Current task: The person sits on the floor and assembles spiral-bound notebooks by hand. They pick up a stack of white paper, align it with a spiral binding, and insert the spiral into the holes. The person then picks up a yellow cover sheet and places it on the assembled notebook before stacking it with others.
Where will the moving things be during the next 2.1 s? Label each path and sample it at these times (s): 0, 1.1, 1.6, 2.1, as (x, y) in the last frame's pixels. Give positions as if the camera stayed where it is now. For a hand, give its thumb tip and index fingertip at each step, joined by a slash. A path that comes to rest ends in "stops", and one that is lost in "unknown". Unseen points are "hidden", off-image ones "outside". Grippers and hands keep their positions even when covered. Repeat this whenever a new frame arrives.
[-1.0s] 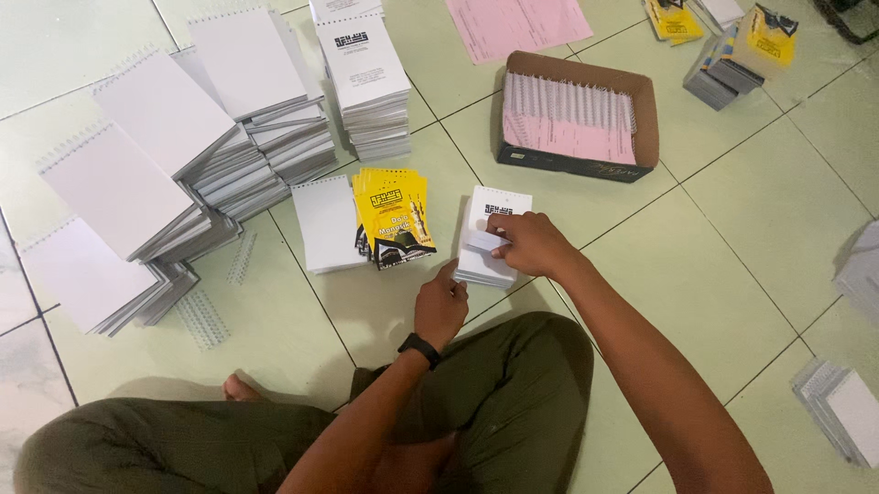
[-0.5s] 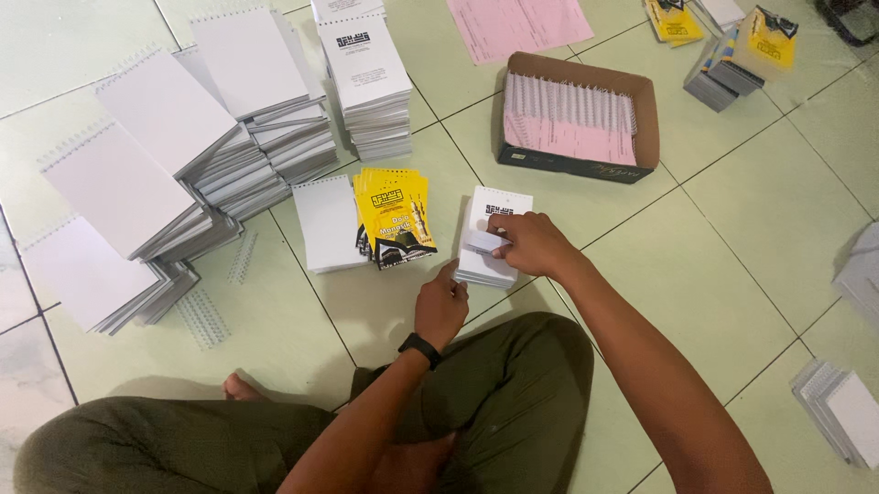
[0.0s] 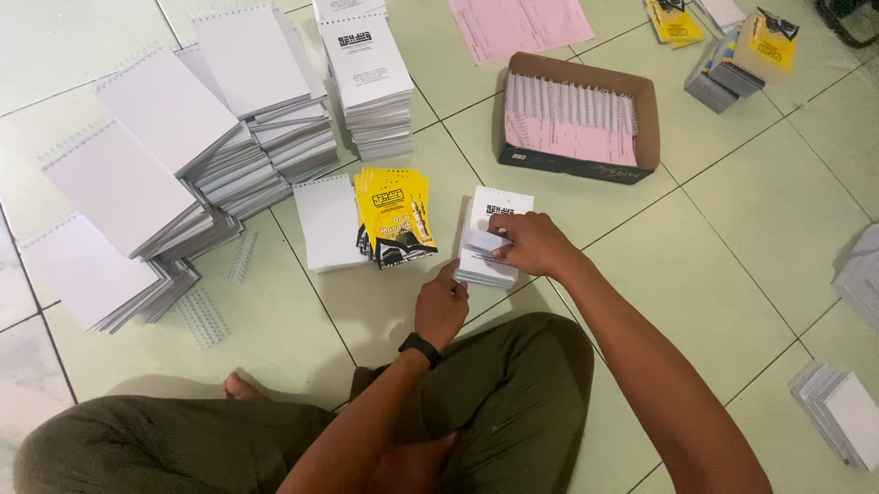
left hand: (459, 283)/(455, 262) (470, 252)/(472, 261) (471, 242)/(474, 246) (461, 241)/(460, 243)

